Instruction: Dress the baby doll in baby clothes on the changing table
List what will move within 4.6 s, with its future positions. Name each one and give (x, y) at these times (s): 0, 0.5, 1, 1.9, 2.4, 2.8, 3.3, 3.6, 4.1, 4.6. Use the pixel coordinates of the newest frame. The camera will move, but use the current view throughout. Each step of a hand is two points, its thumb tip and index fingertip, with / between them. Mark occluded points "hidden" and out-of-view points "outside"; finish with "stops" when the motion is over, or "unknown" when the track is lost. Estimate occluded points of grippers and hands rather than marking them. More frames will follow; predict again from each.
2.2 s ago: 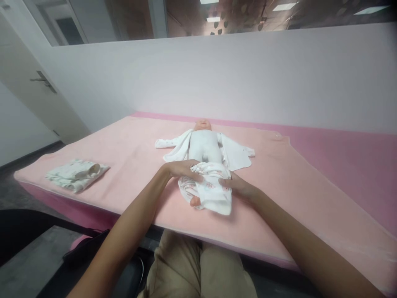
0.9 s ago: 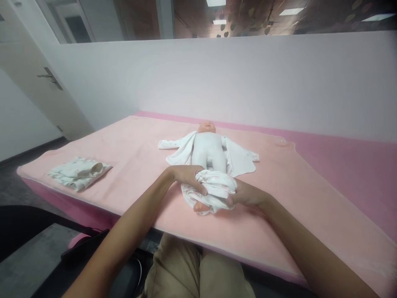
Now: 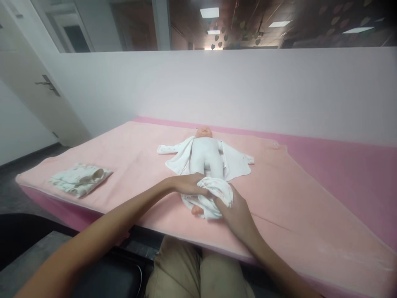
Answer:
white baby pants with pink print: (211, 196) (221, 211) (224, 213) (221, 202) (219, 205) (219, 197) (220, 188) (219, 186) (215, 189) (211, 190)
left hand: (210, 196)/(208, 195) (221, 209)/(219, 198) (222, 214)/(220, 199) (218, 200)/(221, 187) (212, 207)/(222, 188) (215, 197)/(215, 184) (218, 187)/(217, 187) (218, 184)/(221, 182) (209, 194)/(211, 181) (201, 180)/(209, 183)
right hand: (214, 196)/(213, 185) (229, 219)/(236, 209) (234, 217)/(232, 216) (225, 202)/(216, 196) (223, 214)/(215, 190) (227, 203)/(224, 197) (231, 184)/(229, 182) (230, 187)/(233, 184) (233, 166)/(237, 182) (207, 173)/(227, 174)

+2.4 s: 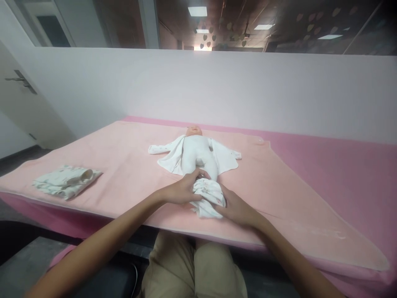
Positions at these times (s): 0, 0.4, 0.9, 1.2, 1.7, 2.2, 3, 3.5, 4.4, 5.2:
white baby pants with pink print: (208, 197) (208, 190) (210, 182) (208, 180) (205, 183) (201, 184) (204, 185) (204, 181) stops
left hand: (202, 199)/(211, 181) (205, 190)/(205, 178) (207, 181)/(206, 181) (208, 179)/(210, 176) (199, 188)/(201, 176) (192, 175)/(200, 179) (198, 170)/(195, 173) (197, 162)/(199, 165) (190, 166)/(180, 170) (188, 156)/(188, 162)
right hand: (212, 205)/(205, 184) (216, 195)/(213, 190) (220, 178)/(218, 176) (219, 181)/(221, 178) (221, 161)/(225, 176) (197, 169)/(215, 169) (205, 173)/(210, 170) (204, 161)/(207, 169) unknown

